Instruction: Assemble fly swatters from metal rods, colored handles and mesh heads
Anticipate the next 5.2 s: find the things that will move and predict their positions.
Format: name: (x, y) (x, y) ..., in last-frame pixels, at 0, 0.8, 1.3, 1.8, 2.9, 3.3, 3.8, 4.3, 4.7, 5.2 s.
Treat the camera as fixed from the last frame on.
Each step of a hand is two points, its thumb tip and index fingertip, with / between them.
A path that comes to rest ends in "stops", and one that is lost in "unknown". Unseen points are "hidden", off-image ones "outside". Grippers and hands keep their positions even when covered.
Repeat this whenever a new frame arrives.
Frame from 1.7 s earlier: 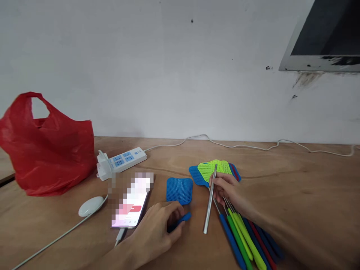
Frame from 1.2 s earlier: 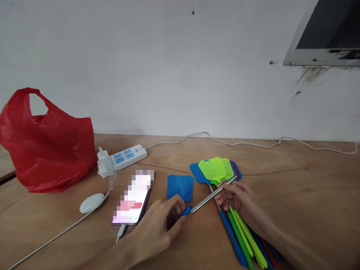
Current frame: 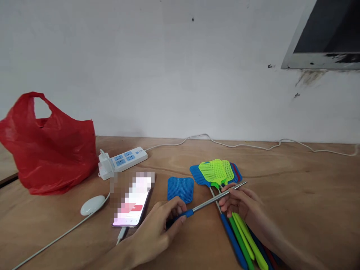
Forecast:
silver metal rod: (219, 197) (207, 192) (217, 197) (210, 187) (216, 189) (213, 194) (219, 194) (224, 189) (216, 191) (215, 193)
blue swatter handle: (180, 218) (178, 215) (188, 217) (186, 212) (190, 215) (192, 221) (197, 224) (252, 237) (246, 235) (247, 238)
blue mesh swatter head: (181, 190) (181, 190) (181, 190) (181, 190) (181, 190) (181, 190) (181, 190) (182, 191) (181, 191) (183, 203)
left hand: (186, 216)/(185, 219) (190, 209)/(185, 213) (191, 217)/(186, 227) (190, 214)/(184, 224) (192, 221)/(185, 230) (193, 227)/(184, 242) (198, 230)/(190, 241) (168, 210)/(184, 188) (176, 217)/(189, 191) (177, 221)/(185, 194)
right hand: (227, 187)/(224, 193) (207, 187)/(201, 193) (220, 192)/(213, 196) (208, 181)/(205, 188) (216, 183)/(210, 189) (213, 187)/(207, 194) (219, 191)/(213, 197) (223, 185)/(215, 193) (216, 192)/(207, 196) (215, 195)/(207, 194)

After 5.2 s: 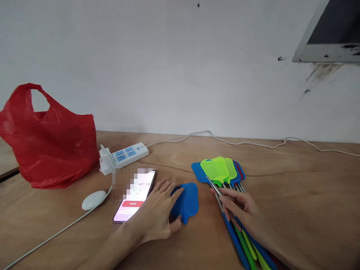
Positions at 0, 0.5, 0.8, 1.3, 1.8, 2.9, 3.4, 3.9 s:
silver metal rod: (217, 191) (214, 196) (212, 197) (212, 201) (209, 205) (212, 214) (227, 205) (221, 193)
blue swatter handle: (250, 239) (258, 247) (261, 248) (264, 245) (269, 251) (273, 262) (275, 249) (199, 222)
blue mesh swatter head: (184, 200) (185, 207) (185, 206) (176, 187) (175, 186) (180, 192) (192, 172) (243, 169)
left hand: (178, 218)/(186, 191) (181, 231)/(181, 200) (180, 233)/(189, 184) (172, 181)/(171, 167) (172, 179)/(169, 166) (176, 185)/(175, 170) (173, 180)/(168, 165) (178, 187)/(181, 182)
right hand: (218, 194)/(209, 192) (215, 201)/(212, 195) (215, 204)/(211, 198) (216, 210)/(210, 201) (215, 216)/(208, 205) (212, 219)/(202, 213) (220, 193)/(215, 204) (226, 185)/(220, 184)

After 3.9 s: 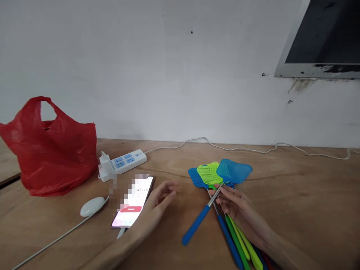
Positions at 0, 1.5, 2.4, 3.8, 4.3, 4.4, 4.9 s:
silver metal rod: (215, 195) (204, 212) (210, 204) (203, 205) (199, 205) (196, 205) (191, 201)
blue swatter handle: (196, 224) (178, 227) (176, 227) (178, 223) (177, 223) (175, 222) (173, 220)
blue mesh swatter head: (234, 172) (240, 186) (256, 174) (235, 182) (228, 181) (225, 181) (214, 176)
left hand: (176, 191)/(179, 187) (201, 221)/(192, 238) (197, 217)/(185, 238) (199, 216)/(191, 235) (194, 216)/(185, 230) (192, 217)/(184, 229) (188, 212)/(185, 219)
right hand: (220, 187)/(215, 187) (212, 203)/(210, 203) (227, 188)/(225, 191) (222, 189)/(214, 198) (233, 182)/(235, 191) (229, 184)/(233, 195) (230, 181)/(225, 188)

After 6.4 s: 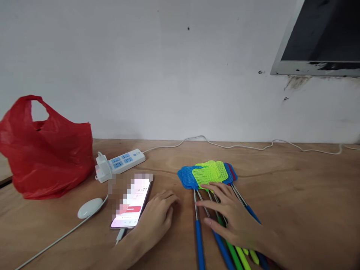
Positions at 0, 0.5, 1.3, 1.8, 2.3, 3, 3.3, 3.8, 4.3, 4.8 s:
silver metal rod: (196, 205) (210, 191) (198, 192) stops
blue swatter handle: (200, 245) (218, 224) (213, 225) stops
blue mesh swatter head: (189, 177) (201, 166) (185, 169) stops
blue mesh swatter head: hidden hidden hidden hidden hidden hidden (237, 165) (204, 159) (207, 166) (226, 168)
silver metal rod: hidden hidden hidden hidden hidden hidden hidden (221, 188) (223, 201) (210, 199)
blue swatter handle: hidden hidden hidden hidden hidden hidden (259, 224) (247, 236) (241, 237) (194, 237)
left hand: (167, 208)/(181, 208) (173, 206)/(181, 210) (175, 207)/(181, 211) (176, 208)/(181, 212) (176, 209)/(181, 213) (176, 209)/(181, 212) (176, 210)/(180, 212) (176, 210)/(181, 213) (178, 208)/(183, 214) (183, 207)/(184, 218)
right hand: (208, 220)/(198, 207) (212, 205)/(209, 201) (222, 199)/(223, 199) (222, 197)/(218, 198) (223, 186)/(220, 188) (244, 193)/(237, 188) (242, 185)/(239, 180) (216, 187)/(221, 181) (216, 185)/(217, 194) (215, 188)/(210, 188)

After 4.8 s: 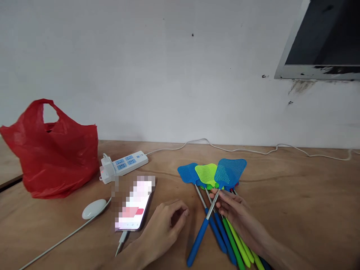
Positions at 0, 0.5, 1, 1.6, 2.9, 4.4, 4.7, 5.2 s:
blue mesh swatter head: (230, 173) (237, 173) (236, 175) (233, 179) (242, 177) (220, 186) (208, 194) (169, 188)
silver metal rod: (213, 204) (215, 207) (212, 210) (207, 212) (208, 208) (191, 214) (190, 214) (184, 218)
blue swatter handle: (197, 242) (195, 237) (190, 244) (183, 245) (175, 244) (156, 266) (154, 267) (159, 265)
left hand: (186, 211)/(187, 222) (188, 215)/(187, 226) (200, 231)/(196, 238) (197, 229)/(187, 246) (197, 215)/(188, 244) (197, 211)/(191, 237) (195, 210)/(189, 235) (194, 206)/(193, 227)
right hand: (219, 192)/(213, 192) (221, 194)/(222, 197) (219, 196)/(216, 197) (219, 198)/(216, 198) (244, 180)/(249, 197) (224, 185)/(231, 194) (215, 195)/(224, 207) (216, 199)/(210, 201)

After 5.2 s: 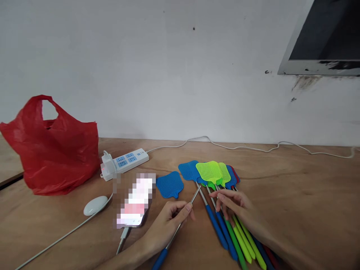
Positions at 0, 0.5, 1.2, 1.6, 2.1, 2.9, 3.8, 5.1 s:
silver metal rod: (184, 214) (201, 220) (211, 205) (214, 205) (215, 205) (214, 207) (215, 201) (226, 194)
blue swatter handle: (160, 259) (172, 261) (177, 235) (178, 237) (179, 240) hidden (172, 251) hidden
left hand: (195, 202)/(193, 223) (205, 226)/(200, 238) (202, 218)/(201, 233) (204, 217)/(194, 234) (204, 215)/(190, 242) (202, 215)/(190, 235) (206, 220)/(201, 238) (161, 201)/(173, 187)
right hand: (217, 195)/(210, 197) (217, 195)/(215, 202) (220, 195)/(215, 199) (223, 195)/(218, 199) (222, 195)/(219, 201) (222, 197)/(220, 204) (214, 201)/(209, 202) (232, 184)/(231, 188)

